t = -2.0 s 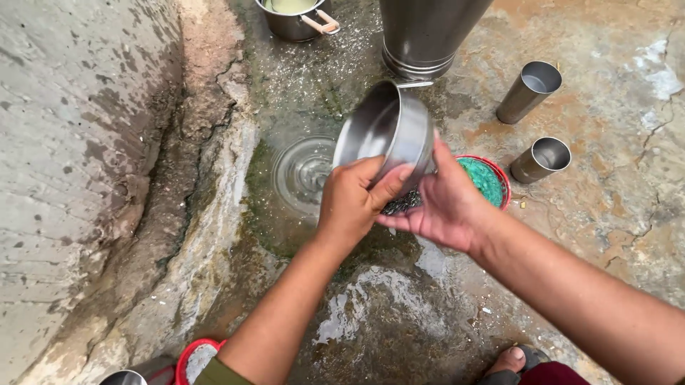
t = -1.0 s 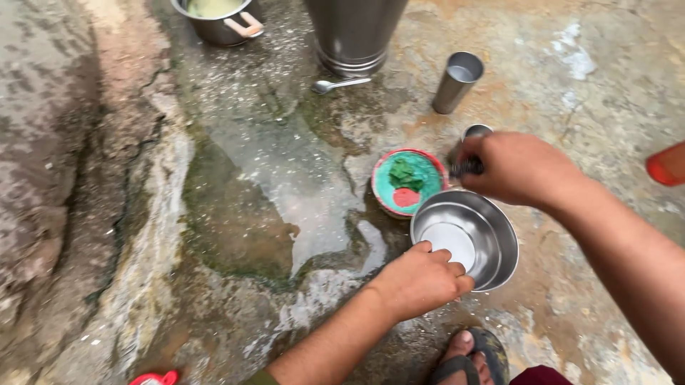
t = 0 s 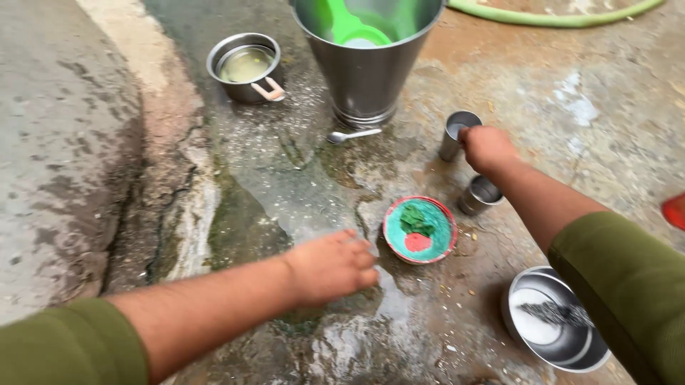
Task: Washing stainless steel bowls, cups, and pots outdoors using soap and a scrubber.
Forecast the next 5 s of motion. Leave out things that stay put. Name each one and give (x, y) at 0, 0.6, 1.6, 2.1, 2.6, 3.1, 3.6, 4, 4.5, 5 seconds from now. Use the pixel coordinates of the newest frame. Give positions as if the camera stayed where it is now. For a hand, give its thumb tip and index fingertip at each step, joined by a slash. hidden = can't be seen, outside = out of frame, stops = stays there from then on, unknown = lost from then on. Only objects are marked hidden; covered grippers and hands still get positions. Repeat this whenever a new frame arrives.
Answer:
tall steel tumbler: (458, 135) (337, 194) (328, 224) (332, 209) (319, 211) (304, 214) (286, 218) (286, 214) (269, 223) (286, 212)
green scrub pad: (416, 220) (416, 220) (398, 229) (353, 208) (269, 228) (265, 233) (274, 207) (263, 197) (247, 227) (282, 181)
left hand: (343, 285)/(361, 277) (305, 173)/(293, 165) (319, 194)/(315, 210) (310, 174)/(315, 197) (293, 175)/(314, 201) (274, 154)/(297, 200) (248, 155)/(292, 184) (243, 160)/(282, 198) (236, 151)/(277, 198) (241, 156)/(272, 195)
right hand: (467, 148)/(462, 144) (333, 162)/(335, 173) (406, 239)/(406, 230) (368, 201)/(371, 202) (277, 239)/(285, 190) (303, 234)/(270, 192) (285, 259)/(277, 185) (279, 246)/(261, 172) (297, 246)/(251, 189) (286, 243)/(284, 201)

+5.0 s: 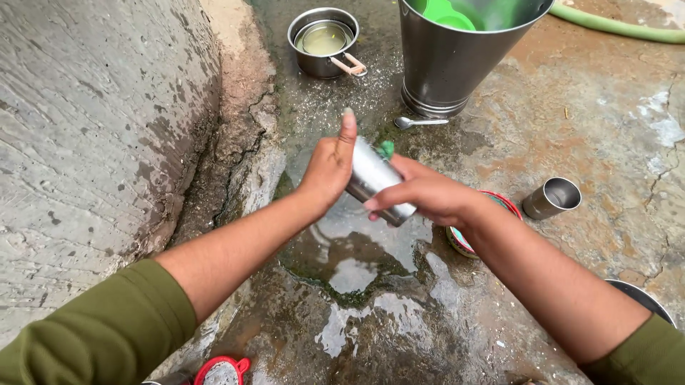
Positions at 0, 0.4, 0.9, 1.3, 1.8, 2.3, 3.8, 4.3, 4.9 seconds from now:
tall steel tumbler: (377, 182) (374, 175) (417, 164) (403, 173) (356, 186) (351, 216) (341, 223) (347, 213) (362, 228)
green scrub pad: (386, 150) (381, 157) (378, 170) (374, 180) (369, 196) (359, 229) hidden hidden hidden
left hand: (346, 119)/(360, 164) (371, 122)/(368, 163) (439, 196)/(418, 172) (419, 210)/(380, 134) (356, 214)/(356, 162) (339, 240)/(356, 192) (320, 249)/(349, 206) (329, 249)/(351, 205) (342, 247)/(363, 206)
right hand: (375, 212)/(370, 172) (370, 203)/(376, 173) (408, 166)/(382, 187) (390, 192)/(379, 199) (385, 186)/(380, 177) (363, 231)/(359, 220) (367, 249)/(352, 239) (366, 227)/(366, 223) (348, 267)/(338, 250)

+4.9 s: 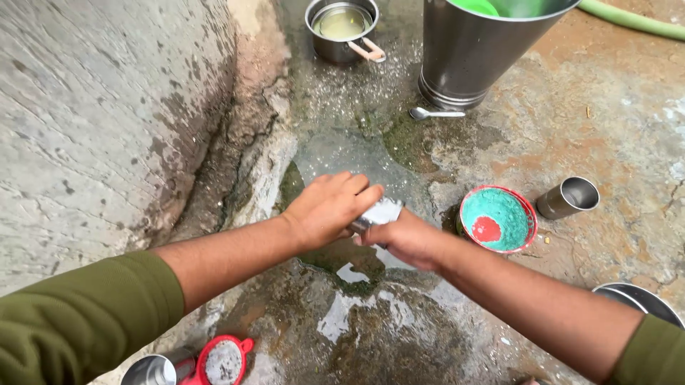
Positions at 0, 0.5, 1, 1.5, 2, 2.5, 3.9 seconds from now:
tall steel tumbler: (375, 214) (373, 238) (372, 243) (374, 181) (359, 173) (390, 165) (401, 145)
green scrub pad: hidden hidden hidden (398, 177) (407, 162) (418, 155) hidden
left hand: (352, 232)/(377, 192) (345, 255)/(371, 214) (347, 268)/(375, 226) (355, 202)/(382, 156) (368, 192)/(368, 141) (383, 152)/(360, 128) (396, 92)/(387, 133)
right hand: (357, 253)/(348, 236) (379, 262)/(358, 246) (387, 264)/(369, 259) (378, 193)/(370, 180) (412, 164)/(400, 142) (377, 185)/(404, 127) (412, 135)/(385, 144)

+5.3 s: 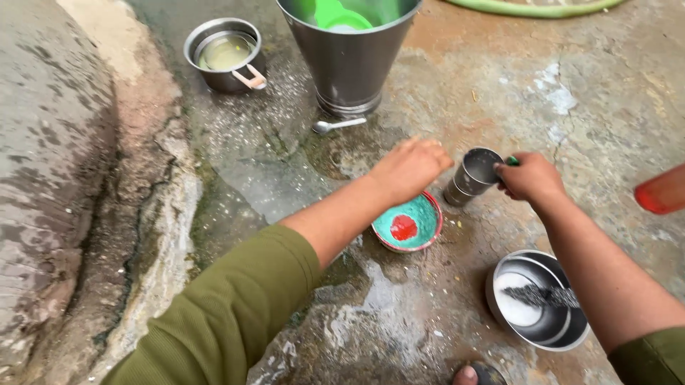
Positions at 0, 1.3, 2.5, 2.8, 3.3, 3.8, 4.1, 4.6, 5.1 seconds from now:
tall steel tumbler: (474, 174) hidden (440, 186) stops
green scrub pad: (512, 161) hidden (321, 337) (343, 333) (329, 233) (335, 210) (332, 205) (314, 207) (322, 204)
steel saucepan with pink handle: (224, 55) (204, 59) (219, 240) (226, 245) (220, 250) stops
small round steel container: (225, 51) (225, 51) (277, 215) (277, 216) (279, 223) (281, 217) (285, 208) (285, 209) (298, 185)
left hand: (431, 170)/(445, 167) (240, 179)/(231, 140) (224, 259)/(242, 234) (250, 268)/(267, 255) (271, 266)/(270, 257) (252, 198)/(259, 210) (245, 190)/(260, 197) (238, 155)/(250, 172) (252, 191)/(254, 161)
right hand: (499, 166)/(501, 176) (290, 119)/(263, 85) (329, 354)/(323, 347) (338, 353)/(338, 345) (324, 247)/(324, 242) (325, 219)/(322, 218) (313, 187)/(319, 208) (292, 214)/(294, 211) (296, 221)/(301, 205)

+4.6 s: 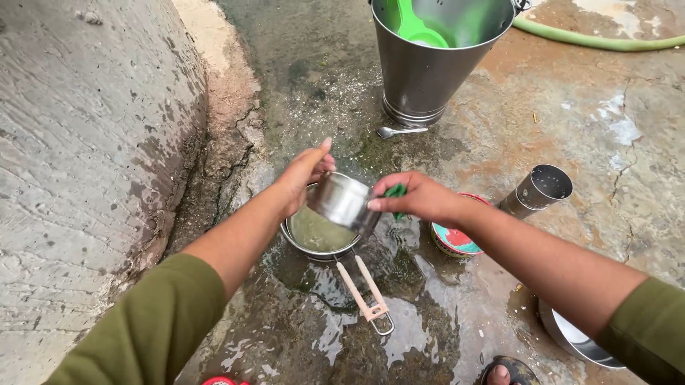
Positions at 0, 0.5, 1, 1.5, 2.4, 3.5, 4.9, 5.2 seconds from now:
green scrub pad: (396, 199) (406, 196) (418, 191) (420, 200) (417, 211) (455, 202) hidden (414, 164)
small round steel container: (342, 201) (356, 180) (356, 175) (346, 170) (321, 180) (342, 167) (418, 202) (390, 201)
left hand: (329, 143)/(329, 161) (335, 177)/(338, 150) (340, 161)/(345, 134) (319, 180)/(331, 137) (296, 194)/(297, 157) (315, 169)/(324, 130) (423, 183)/(399, 153) (398, 169)/(379, 159)
right hand: (376, 203)/(375, 200) (380, 208)/(385, 195) (433, 173)/(413, 175) (426, 196)/(422, 186) (420, 206)/(414, 199) (452, 205)/(453, 195) (428, 180)/(414, 179) (421, 169)/(413, 163)

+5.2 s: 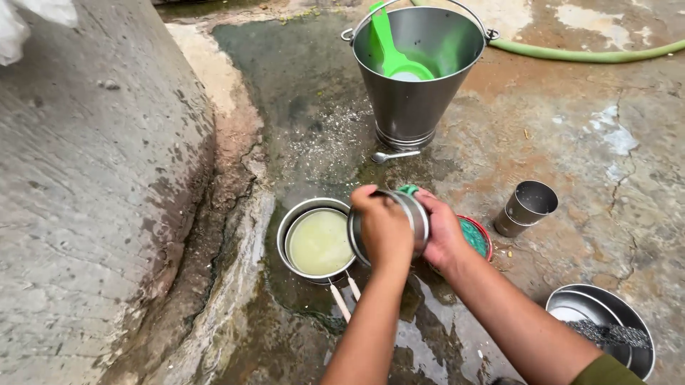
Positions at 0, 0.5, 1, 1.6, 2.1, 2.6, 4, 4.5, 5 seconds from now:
green scrub pad: (409, 191) (395, 210) (375, 235) (389, 216) (402, 205) (403, 195) (396, 194) (383, 208) hidden
small round steel container: (390, 228) (396, 241) (381, 249) (394, 244) (404, 238) (406, 242) (396, 238) (392, 244) (417, 234)
left hand: (391, 198)/(373, 189) (373, 203)/(394, 217) (359, 218)/(378, 233) (373, 224)/(389, 238) (404, 222)/(414, 226) (381, 228)/(388, 252) (385, 230)/(403, 231) (370, 214)/(392, 236) (400, 232)/(413, 218)
right hand: (416, 196)/(407, 191) (398, 225)/(389, 213) (381, 280)/(370, 210) (394, 278)/(388, 193) (409, 271)/(383, 210) (400, 266)/(403, 220) (395, 261)/(407, 210) (392, 276)/(382, 184) (434, 192)/(413, 208)

